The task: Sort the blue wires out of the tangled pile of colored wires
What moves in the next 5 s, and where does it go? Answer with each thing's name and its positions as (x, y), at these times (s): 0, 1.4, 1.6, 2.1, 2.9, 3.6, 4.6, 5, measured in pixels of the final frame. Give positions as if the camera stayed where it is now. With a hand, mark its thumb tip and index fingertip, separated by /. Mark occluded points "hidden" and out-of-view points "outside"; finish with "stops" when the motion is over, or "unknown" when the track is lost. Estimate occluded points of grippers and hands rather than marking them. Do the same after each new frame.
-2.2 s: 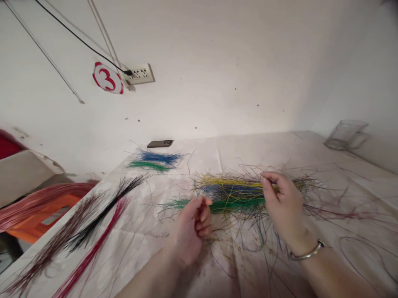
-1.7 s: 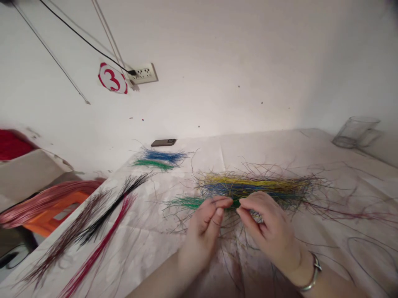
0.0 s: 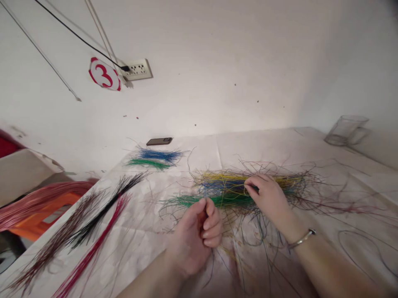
small bunch of blue wires: (204, 207) (200, 202) (202, 205) (204, 208) (208, 210) (205, 211) (215, 213) (213, 209)
left hand: (206, 201)/(208, 216) (201, 197)/(204, 209) (202, 198)/(206, 211) (205, 200)/(209, 211) (212, 202)/(216, 214) (207, 200)/(210, 211) (214, 204)/(224, 210) (210, 198)/(220, 202)
right hand: (248, 185)/(246, 187) (236, 200)/(231, 188) (252, 181)/(248, 177) (252, 186)/(251, 187) (239, 198)/(230, 193) (244, 191)/(239, 190) (259, 191)/(255, 189) (230, 213)/(227, 216)

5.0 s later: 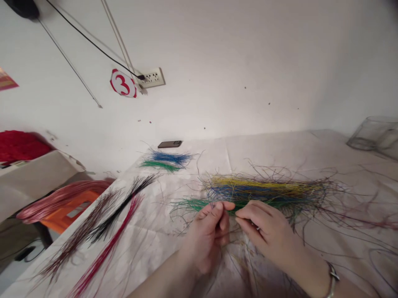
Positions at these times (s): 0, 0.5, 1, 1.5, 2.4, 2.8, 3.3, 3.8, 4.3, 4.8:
small bunch of blue wires: (224, 214) (199, 198) (183, 195) (215, 213) (222, 217) (222, 218) (225, 216) (214, 214) (212, 218) (215, 210)
left hand: (221, 202)/(231, 207) (197, 186)/(206, 188) (184, 184)/(189, 186) (219, 204)/(224, 213) (224, 210)/(230, 218) (225, 210)/(231, 219) (226, 208)/(236, 206) (212, 197)/(224, 201) (209, 195)/(217, 206) (215, 199)/(221, 210)
right hand: (242, 219)/(239, 222) (254, 198)/(253, 203) (248, 206)/(252, 214) (261, 195)/(258, 192) (262, 190)/(258, 188) (263, 187)/(261, 191) (263, 206)/(255, 211) (244, 235)/(252, 247) (240, 221)/(246, 234) (259, 194)/(258, 194)

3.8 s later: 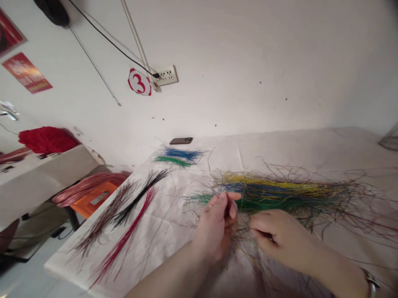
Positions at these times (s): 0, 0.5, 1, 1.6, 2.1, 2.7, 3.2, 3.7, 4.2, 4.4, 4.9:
small bunch of blue wires: (226, 209) (225, 212) (228, 204) (231, 207) (232, 209) (233, 210) (236, 212) (228, 205) (237, 212) (241, 226) (238, 226)
left hand: (226, 192)/(237, 197) (222, 190)/(230, 200) (228, 194)/(233, 205) (231, 197)/(237, 208) (233, 199)/(238, 210) (235, 201)/(240, 212) (239, 202)/(245, 209) (232, 192)/(232, 194) (239, 200)/(247, 210) (248, 208)/(262, 219) (237, 199)/(240, 215)
right hand: (257, 231)/(266, 244) (253, 218)/(259, 230) (273, 192)/(271, 193) (287, 185)/(285, 186) (274, 194)/(272, 197) (278, 187)/(276, 192) (281, 187)/(276, 188) unknown

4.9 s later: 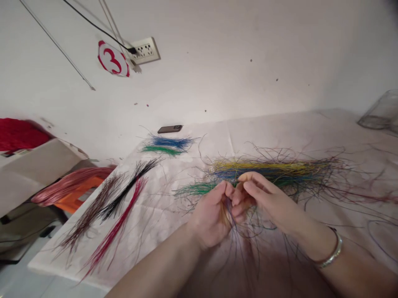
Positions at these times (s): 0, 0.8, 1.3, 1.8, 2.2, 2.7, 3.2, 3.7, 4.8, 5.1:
small bunch of blue wires: (228, 207) (219, 198) (205, 198) (201, 194) (201, 192) (244, 177) (233, 191) (224, 190) (212, 190) (214, 189)
left hand: (227, 181)/(230, 196) (214, 178)/(219, 190) (184, 163)/(188, 186) (169, 159)/(176, 180) (167, 159)/(173, 179) (218, 176)/(227, 172) (232, 186)/(244, 187) (205, 171)/(213, 169) (210, 173)/(210, 186) (212, 174)/(211, 187)
right hand: (244, 183)/(239, 185) (226, 217)/(228, 222) (229, 214)/(246, 223) (233, 212)/(250, 222) (239, 210)/(259, 219) (250, 185)/(267, 200) (240, 198)/(252, 210) (235, 201)/(248, 212) (267, 168)/(262, 169) (275, 163)/(273, 167)

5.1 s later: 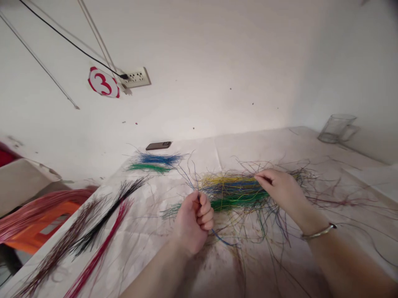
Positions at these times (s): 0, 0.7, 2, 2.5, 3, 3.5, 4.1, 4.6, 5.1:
small bunch of blue wires: (203, 207) (220, 213) (208, 213) (206, 211) (207, 211) (208, 211) stops
left hand: (201, 192)/(201, 205) (221, 201)/(228, 208) (214, 201)/(211, 211) (208, 197)/(207, 208) (210, 200)/(209, 209) (212, 200)/(211, 210) (215, 202)/(213, 210) stops
right hand: (257, 178)/(256, 181) (225, 212)/(226, 217) (243, 187)/(243, 194) (224, 216)/(225, 224) (250, 187)/(248, 187) (247, 185)/(248, 188) (247, 196)/(245, 197) (244, 206)/(240, 205) (241, 191)/(241, 196)

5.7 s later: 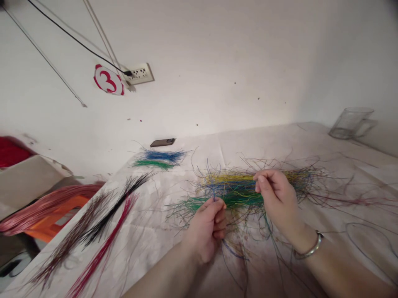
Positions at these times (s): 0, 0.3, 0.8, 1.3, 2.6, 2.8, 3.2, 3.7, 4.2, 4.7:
left hand: (224, 200)/(221, 210) (228, 203)/(225, 200) (226, 202)/(225, 206) (226, 202)/(225, 206) (225, 202)/(224, 206) (222, 200)/(223, 205) (225, 200)/(222, 188) (226, 203)/(226, 202) (233, 211)/(232, 217) (229, 206)/(228, 212)
right hand: (259, 178)/(256, 181) (253, 188)/(249, 191) (258, 175)/(254, 175) (250, 189)/(247, 189) (252, 184)/(252, 186) (256, 184)/(257, 186) (247, 193)/(250, 196) (234, 209)/(243, 181) (239, 206)/(228, 202) (262, 182)/(253, 182)

